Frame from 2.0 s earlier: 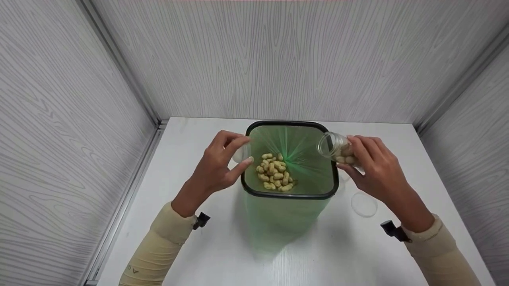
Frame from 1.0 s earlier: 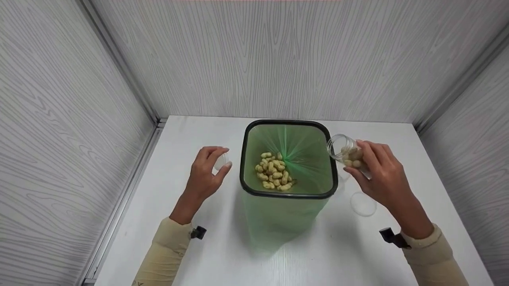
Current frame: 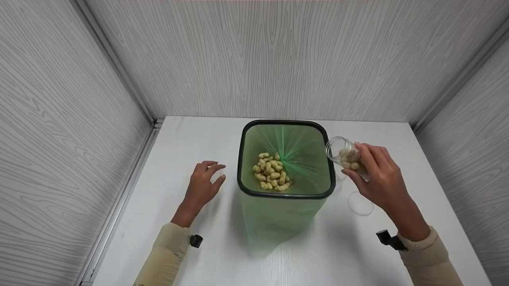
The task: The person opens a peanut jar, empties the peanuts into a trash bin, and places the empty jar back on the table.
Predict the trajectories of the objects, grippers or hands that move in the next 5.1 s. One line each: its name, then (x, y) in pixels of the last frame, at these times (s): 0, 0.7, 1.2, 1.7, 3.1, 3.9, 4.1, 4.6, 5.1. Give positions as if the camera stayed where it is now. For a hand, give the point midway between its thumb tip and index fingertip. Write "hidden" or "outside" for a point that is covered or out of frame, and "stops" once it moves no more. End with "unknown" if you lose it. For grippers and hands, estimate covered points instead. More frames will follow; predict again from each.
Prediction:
small clear jar lid: (216, 176) (214, 189) (213, 191) (213, 193) hidden hidden hidden hidden hidden
left hand: (222, 167) (219, 182) (216, 185) (218, 188) (222, 179) (222, 169) (223, 166) (224, 162) (230, 160)

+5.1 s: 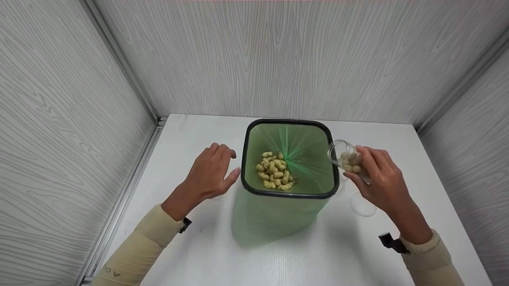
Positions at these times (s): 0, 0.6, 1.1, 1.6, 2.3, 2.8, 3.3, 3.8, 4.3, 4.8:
tall clear plastic peanut jar: (352, 161) (352, 159) (352, 155) (353, 150) (355, 142) (356, 139) stops
right hand: (348, 157) (347, 155) (346, 150) (345, 145) (339, 140) (335, 138) stops

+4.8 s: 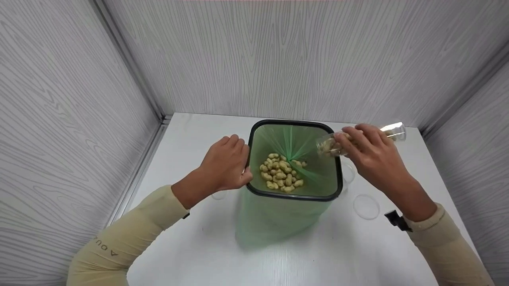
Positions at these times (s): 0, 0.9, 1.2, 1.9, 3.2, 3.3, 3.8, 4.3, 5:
tall clear plastic peanut jar: (362, 139) (361, 138) (361, 138) (361, 136) (365, 135) (361, 137) (362, 139) (366, 138) (373, 142)
right hand: (337, 138) (337, 138) (337, 138) (336, 137) (341, 134) (340, 136) (340, 137) (344, 136) (358, 137)

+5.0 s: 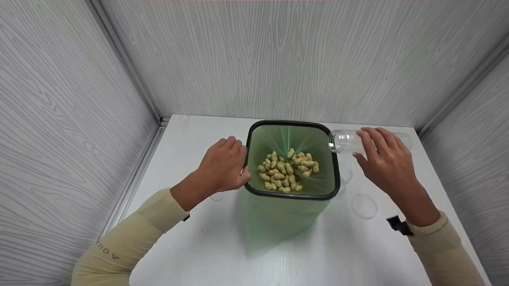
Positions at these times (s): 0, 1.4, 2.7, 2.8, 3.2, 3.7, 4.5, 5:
tall clear plastic peanut jar: (370, 141) (375, 147) (378, 157) (378, 161) (376, 165) stops
right hand: (355, 137) (374, 143) (375, 152) (375, 152) (373, 156) (371, 160) stops

